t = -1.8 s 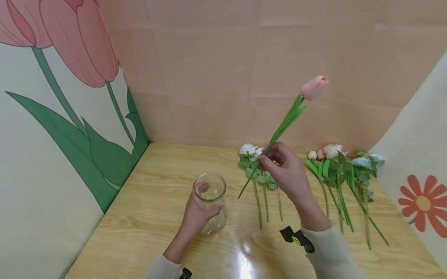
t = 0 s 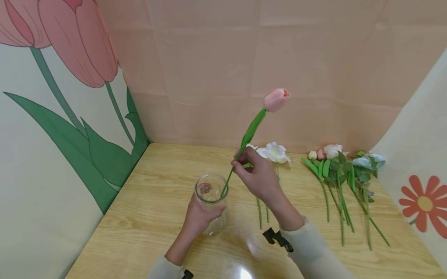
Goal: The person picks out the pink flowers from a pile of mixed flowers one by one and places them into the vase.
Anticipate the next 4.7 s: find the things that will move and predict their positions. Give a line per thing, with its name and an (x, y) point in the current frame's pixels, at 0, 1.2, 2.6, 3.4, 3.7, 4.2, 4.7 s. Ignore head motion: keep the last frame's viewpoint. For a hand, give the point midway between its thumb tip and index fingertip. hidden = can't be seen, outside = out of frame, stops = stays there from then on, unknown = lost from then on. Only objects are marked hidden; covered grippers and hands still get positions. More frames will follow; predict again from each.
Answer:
pink tulip: (247, 140) (236, 156) (226, 168) (219, 174) (214, 183) (209, 178) (209, 178)
right hand: (246, 162) (238, 173) (234, 185) (231, 189) (230, 190) (229, 191) (235, 183)

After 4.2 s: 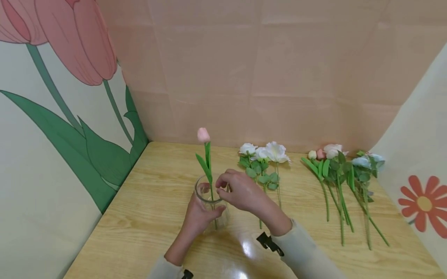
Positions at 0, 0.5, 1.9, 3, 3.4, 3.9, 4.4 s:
right hand: (229, 191) (235, 183) (282, 178) (304, 181) (312, 183) (322, 185) (330, 187)

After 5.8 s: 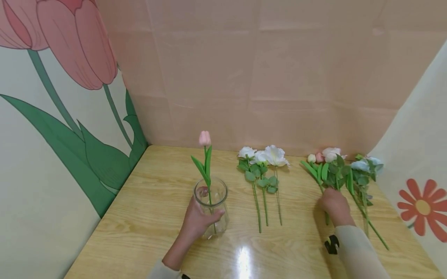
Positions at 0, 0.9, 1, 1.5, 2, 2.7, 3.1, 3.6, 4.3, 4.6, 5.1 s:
cream white tulip: (320, 183) (321, 181) (322, 180) (322, 177) (318, 173) (307, 170) (297, 170) (288, 171) (277, 170) (274, 171) (271, 172)
right hand: (336, 202) (338, 198) (338, 199) (336, 195) (333, 192) (323, 189) (313, 189) (306, 189) (296, 190) (292, 188) (290, 189)

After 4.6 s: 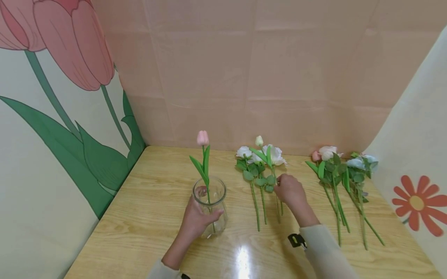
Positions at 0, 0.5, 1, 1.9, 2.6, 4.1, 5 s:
cream white tulip: (272, 170) (268, 171) (265, 173) stops
right hand: (289, 187) (287, 188) (284, 189) (280, 192) (284, 186) (318, 190) (339, 204)

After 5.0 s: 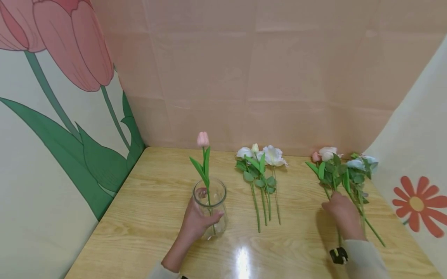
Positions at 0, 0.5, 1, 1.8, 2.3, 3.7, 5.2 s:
pale pink rose: (334, 185) (334, 185) (334, 186) (336, 186) (337, 184) (315, 174) (281, 171)
right hand: (340, 205) (344, 206) (349, 211) (351, 215) (350, 211) (330, 199) (300, 197)

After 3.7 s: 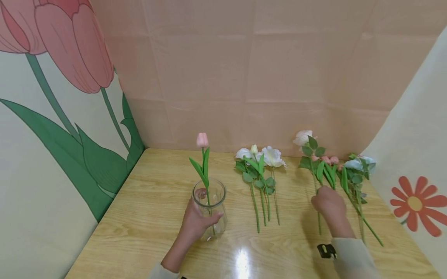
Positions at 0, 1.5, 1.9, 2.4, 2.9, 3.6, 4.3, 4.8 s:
pale pink rose: (314, 174) (280, 171) (276, 175) (273, 180) (272, 181) stops
right hand: (329, 199) (299, 197) (294, 199) (290, 202) (290, 203) (296, 197) (312, 195) (322, 195)

